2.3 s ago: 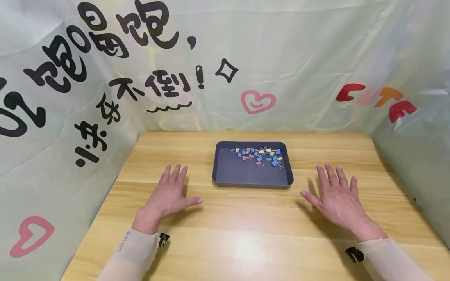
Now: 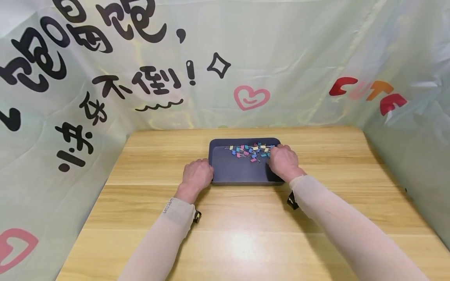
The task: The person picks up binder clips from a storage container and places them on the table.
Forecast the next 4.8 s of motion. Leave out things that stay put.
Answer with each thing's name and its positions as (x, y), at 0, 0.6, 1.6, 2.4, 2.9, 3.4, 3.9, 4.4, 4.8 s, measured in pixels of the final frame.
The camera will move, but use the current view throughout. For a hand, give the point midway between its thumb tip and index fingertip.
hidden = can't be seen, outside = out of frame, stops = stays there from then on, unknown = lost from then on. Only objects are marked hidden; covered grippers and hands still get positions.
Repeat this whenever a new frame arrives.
right hand: (276, 160) (272, 159) (298, 169) (299, 169) (303, 162) (281, 143) (258, 157) (257, 161) (261, 163)

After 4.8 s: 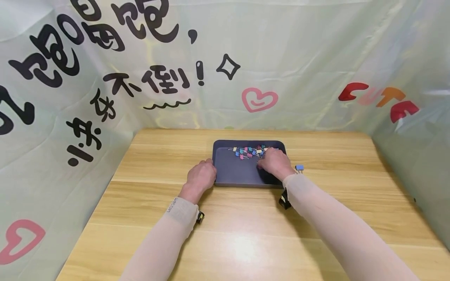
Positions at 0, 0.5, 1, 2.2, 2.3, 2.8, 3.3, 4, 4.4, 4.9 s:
right hand: (266, 166) (288, 159) (317, 168) (318, 171) (320, 168) (296, 154) (277, 153) (258, 152) stops

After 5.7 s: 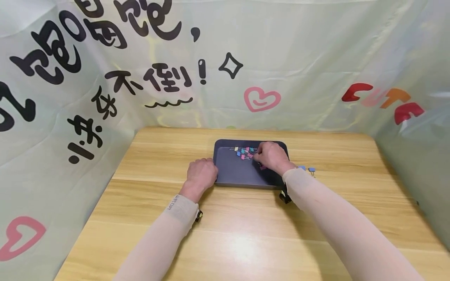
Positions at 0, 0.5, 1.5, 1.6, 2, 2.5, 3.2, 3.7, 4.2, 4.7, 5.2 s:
blue binder clip: hidden (265, 155) (318, 168) stops
right hand: (260, 156) (275, 156) (329, 170) (330, 171) (328, 173) (326, 175) (319, 158) (283, 145) (253, 152) (243, 153) (241, 156)

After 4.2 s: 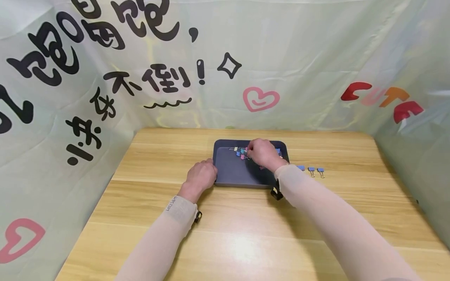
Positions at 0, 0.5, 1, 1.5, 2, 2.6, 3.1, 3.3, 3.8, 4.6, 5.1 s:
blue binder clip: (238, 154) (238, 154) hidden hidden hidden (282, 155) (298, 167) (302, 174) (303, 184) stops
right hand: (252, 152) (242, 153) (241, 157) (243, 162) (248, 158) (290, 153) (308, 166) (310, 172) (311, 187) (310, 189) (309, 174)

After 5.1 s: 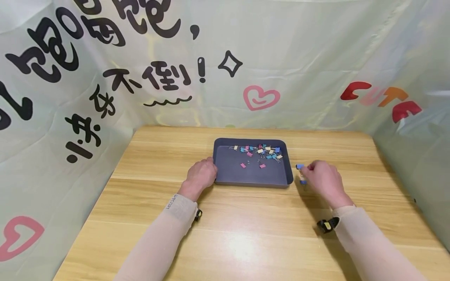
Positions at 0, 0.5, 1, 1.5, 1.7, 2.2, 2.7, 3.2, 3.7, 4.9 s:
blue binder clip: hidden hidden hidden (261, 157) (261, 158) (260, 158) (261, 159) (276, 152) (306, 169) (312, 184)
right hand: (308, 173) (274, 152) (270, 152) (267, 155) (266, 159) (266, 156) (264, 158) (282, 152) (312, 168) (320, 189)

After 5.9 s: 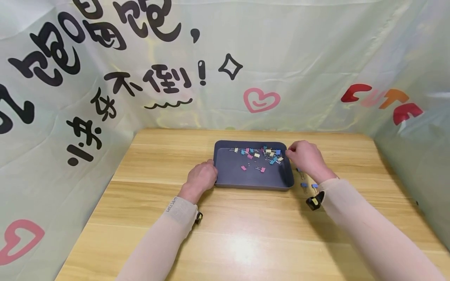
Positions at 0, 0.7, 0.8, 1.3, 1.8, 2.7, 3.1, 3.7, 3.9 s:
blue binder clip: (278, 152) hidden hidden hidden hidden (272, 161) (274, 153) (320, 173) (327, 182)
right hand: (293, 156) (282, 156) (282, 156) (283, 158) (279, 159) (275, 160) (280, 153) (328, 175) (336, 185)

